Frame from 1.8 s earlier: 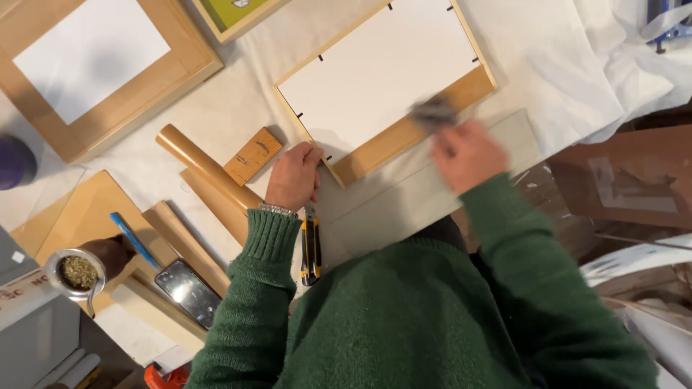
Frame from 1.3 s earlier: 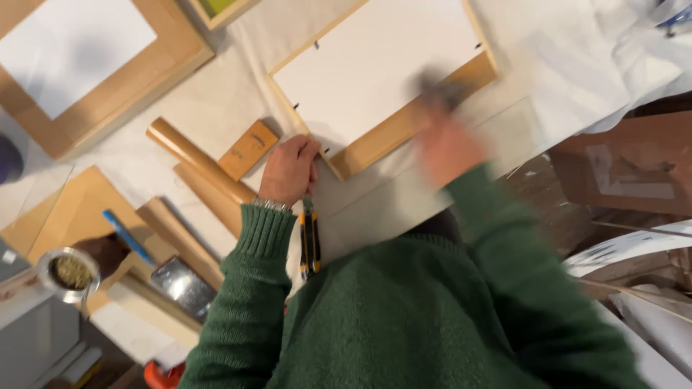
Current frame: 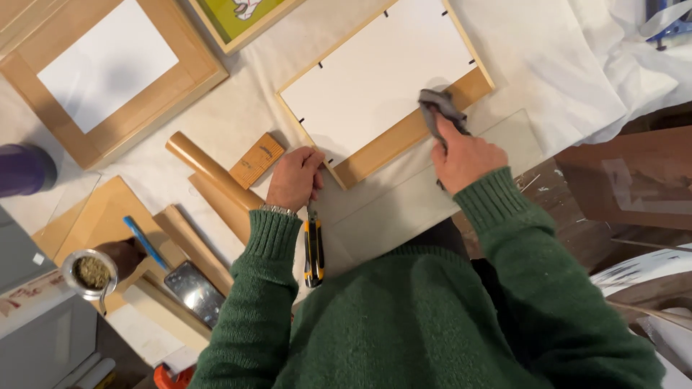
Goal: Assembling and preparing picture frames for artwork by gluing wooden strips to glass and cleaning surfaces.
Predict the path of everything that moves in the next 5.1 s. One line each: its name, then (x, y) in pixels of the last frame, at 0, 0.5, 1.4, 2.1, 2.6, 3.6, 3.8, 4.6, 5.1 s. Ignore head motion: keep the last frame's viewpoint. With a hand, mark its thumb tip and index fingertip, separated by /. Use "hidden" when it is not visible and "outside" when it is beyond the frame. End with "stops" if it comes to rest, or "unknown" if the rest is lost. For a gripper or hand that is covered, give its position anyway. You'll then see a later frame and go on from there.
wooden picture frame with white backing: (386, 82) (386, 82) (386, 82) (440, 74) (440, 83) (411, 83) stops
gray cloth rag: (443, 115) (375, 166) (647, 66) stops
long brown paper tape strip: (195, 249) (195, 249) (195, 249) (195, 249) (195, 249) (195, 249) (195, 249) (202, 256) (443, 252)
left hand: (320, 154)/(323, 170) (320, 153)/(323, 165) (329, 56)/(317, 63) (435, 28)/(408, 13) (463, 161)/(467, 151) (398, 253)/(395, 248) (293, 304)/(284, 302) (248, 305)/(237, 321) (371, 291)/(366, 275)
right hand: (383, 193)/(378, 169) (360, 182)/(357, 183) (489, 122)/(502, 147) (428, 174)/(421, 189) (431, 18)/(438, 0) (353, 336)/(326, 336) outside (319, 364)/(307, 335) (487, 214)/(446, 221)

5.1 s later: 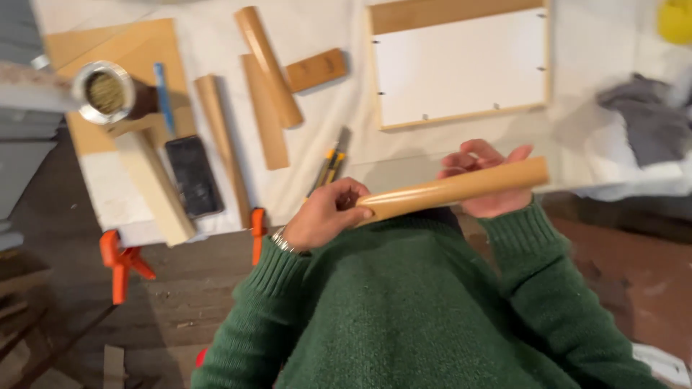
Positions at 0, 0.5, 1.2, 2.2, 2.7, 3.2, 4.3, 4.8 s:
long brown paper tape strip: (452, 189) (447, 170) (468, 159) stops
yellow and black utility knife: (332, 164) (332, 164) (330, 158) (290, 208) (340, 185) (397, 189) (381, 186) (379, 187)
black foam brush with wooden handle: hidden hidden outside outside outside outside (452, 176) (477, 163)
left hand: (368, 217)/(366, 203) (390, 186)/(390, 165) (337, 175)/(321, 150) (293, 200)/(283, 191) (347, 200)/(334, 172) (396, 200)/(395, 176) (363, 197)/(376, 177) (364, 200)/(374, 179)
right hand: (504, 158)/(467, 157) (507, 160)/(513, 150) outside outside outside (676, 100)/(684, 105) (463, 180)/(460, 171) (499, 163)/(496, 159)

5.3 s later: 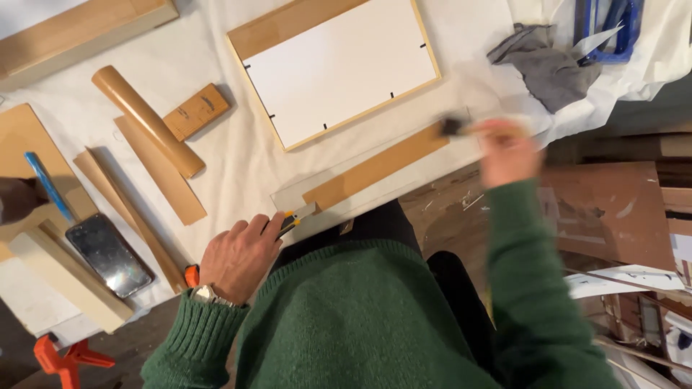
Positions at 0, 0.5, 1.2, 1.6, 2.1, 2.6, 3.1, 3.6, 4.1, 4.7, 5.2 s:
yellow and black utility knife: (288, 224) (254, 216) (245, 204) (243, 210) (230, 217) stops
black foam brush with wooden handle: (476, 128) (507, 134) (315, 240) (303, 234) (357, 178) (500, 121) (473, 134) (439, 142) (475, 140) outside outside
left hand: (279, 242)/(278, 213) (257, 228)/(246, 199) (248, 226)/(226, 190) (244, 232)/(224, 199) (272, 288)/(249, 297) (264, 296)/(245, 300) (263, 297)/(249, 298) (263, 296)/(250, 300) (275, 289)/(265, 293) (317, 247)/(307, 260) (332, 214)/(323, 235)
right hand: (482, 132)/(480, 130) (504, 137)/(511, 134) (309, 246)/(314, 241) (320, 231)/(314, 225) (356, 181)/(356, 180) (488, 126)/(489, 124) (475, 136)/(469, 136) (417, 149)/(408, 156) (473, 145)/(471, 146) outside (523, 96)/(514, 97)

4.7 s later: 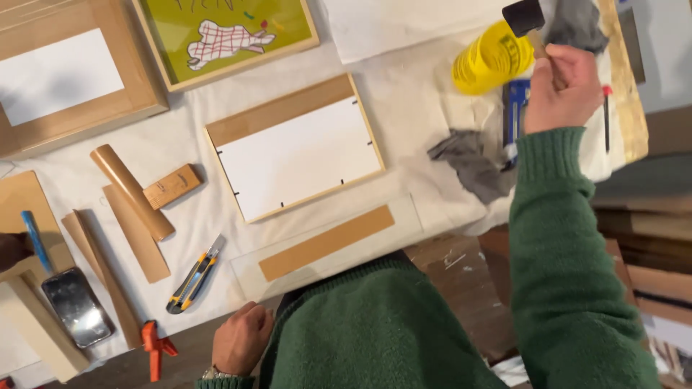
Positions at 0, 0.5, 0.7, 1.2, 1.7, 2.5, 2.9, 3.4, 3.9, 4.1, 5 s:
long brown paper tape strip: (327, 243) (327, 243) (327, 243) (319, 255) (286, 273) (314, 193) (319, 191) (323, 188) (319, 190) (321, 189) (325, 185)
black foam brush with wooden handle: (536, 41) (532, 64) stops
left hand: (271, 311)/(261, 324) (284, 283)/(275, 302) (280, 285)/(271, 306) (272, 292)/(262, 310) (289, 303)/(271, 283) (258, 221)/(250, 227) (261, 221)/(254, 229) (263, 232)/(247, 228) (325, 237)/(285, 210) (327, 236)/(286, 209) (387, 224)/(358, 186)
right hand: (544, 68)/(552, 55) (447, 191)/(441, 190) (413, 220)/(410, 218) (404, 228)/(401, 222) (362, 244)/(355, 240) (388, 173)/(393, 165) (387, 170)/(395, 164) (388, 169)/(396, 163) (388, 167)/(396, 161) stops

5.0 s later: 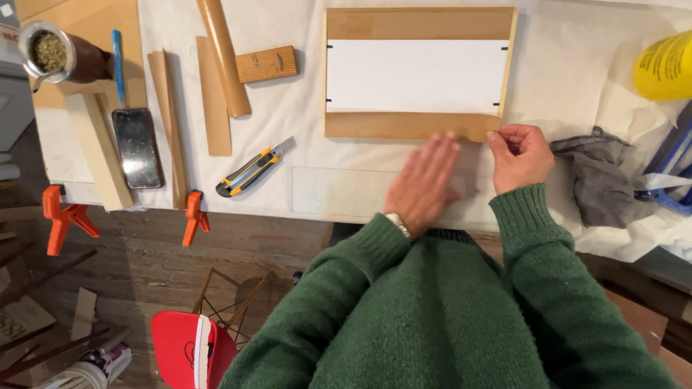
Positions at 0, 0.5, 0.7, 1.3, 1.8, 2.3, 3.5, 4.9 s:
gray cloth rag: (600, 178) (600, 178) (600, 178) (600, 178) (600, 178) (600, 178) (600, 178) (567, 161)
left hand: (460, 194)/(451, 141) (442, 179)/(420, 127) (443, 177)/(421, 126) (443, 175)/(421, 124) (418, 165)/(417, 126) (352, 141)/(330, 103) (285, 141)/(283, 144) (313, 122)/(310, 130)
right hand: (492, 132)/(504, 130) (487, 133)/(500, 131) (487, 131)/(501, 129) (518, 139)/(538, 133) (414, 163)/(438, 118) (442, 153)/(485, 112) (329, 151)/(332, 148) (573, 162)/(597, 147)

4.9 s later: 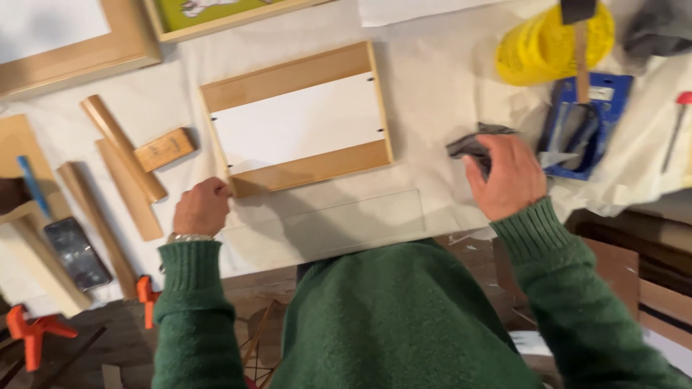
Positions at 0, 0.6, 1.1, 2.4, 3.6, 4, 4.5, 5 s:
gray cloth rag: (481, 147) (562, 268) (389, 168) (223, 189) (351, 151) (391, 191) (484, 162) (484, 162)
left hand: (225, 187)/(228, 193) (229, 187)/(231, 191) (225, 187)/(225, 190) (214, 186)/(225, 181) (206, 159)/(208, 162) (205, 156)/(208, 163) (181, 148)/(188, 131) (251, 58)/(239, 46)
right hand: (465, 162)/(481, 144) (633, 288)/(656, 250) (361, 153)/(399, 150) (228, 197)/(226, 179) (345, 157)/(351, 143) (386, 176)/(398, 168) (384, 117)/(397, 86) (348, 168)/(334, 203)

